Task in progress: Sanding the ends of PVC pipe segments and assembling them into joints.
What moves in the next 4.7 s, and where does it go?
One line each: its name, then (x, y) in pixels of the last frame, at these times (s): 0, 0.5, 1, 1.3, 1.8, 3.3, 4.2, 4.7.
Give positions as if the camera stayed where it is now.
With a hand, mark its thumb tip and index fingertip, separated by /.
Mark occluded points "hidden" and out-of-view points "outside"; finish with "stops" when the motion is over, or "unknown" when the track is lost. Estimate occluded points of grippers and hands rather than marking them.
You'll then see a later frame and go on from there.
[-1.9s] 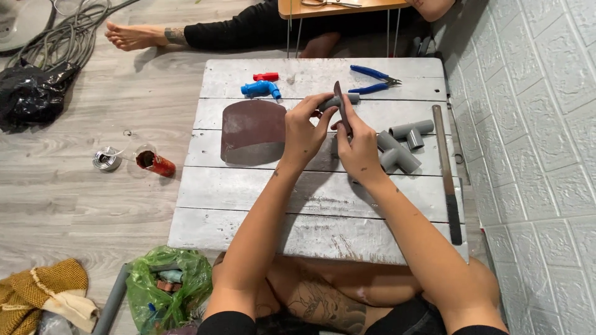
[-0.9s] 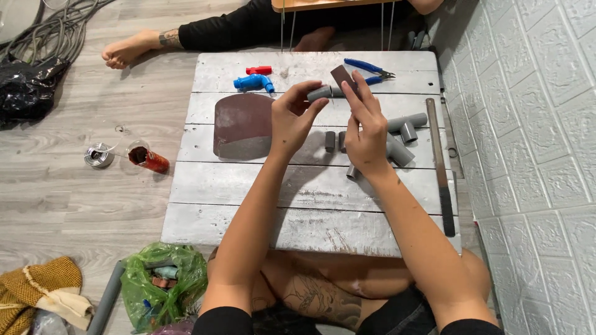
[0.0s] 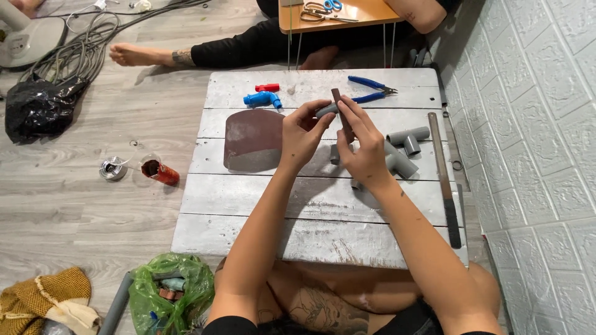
short gray PVC pipe segment: (327, 110) (328, 112) (331, 114) (333, 117) (327, 112) (330, 114) (337, 118) (337, 122)
left hand: (334, 114)/(330, 100) (338, 116)/(333, 101) (339, 118)/(337, 105) (342, 122)/(339, 106) (336, 116)/(332, 101) (338, 117)/(336, 102) (342, 121)/(342, 108) (342, 125)/(344, 111)
right hand: (340, 128)/(337, 100) (345, 122)/(344, 101) (348, 121)/(345, 96) (351, 119)/(349, 95) (348, 119)/(344, 97) (349, 123)/(345, 98) stops

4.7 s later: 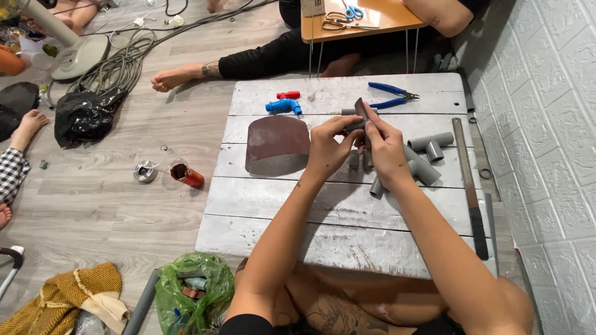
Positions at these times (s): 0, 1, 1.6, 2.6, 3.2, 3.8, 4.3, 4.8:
short gray PVC pipe segment: (354, 126) (350, 119) (347, 115) (349, 110) (355, 116) stops

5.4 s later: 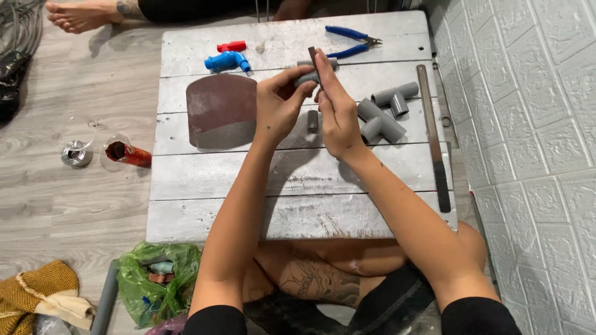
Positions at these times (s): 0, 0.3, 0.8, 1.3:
right hand: (324, 95)/(319, 55) (328, 95)/(318, 58) (331, 96)/(317, 61) (324, 100)/(308, 68)

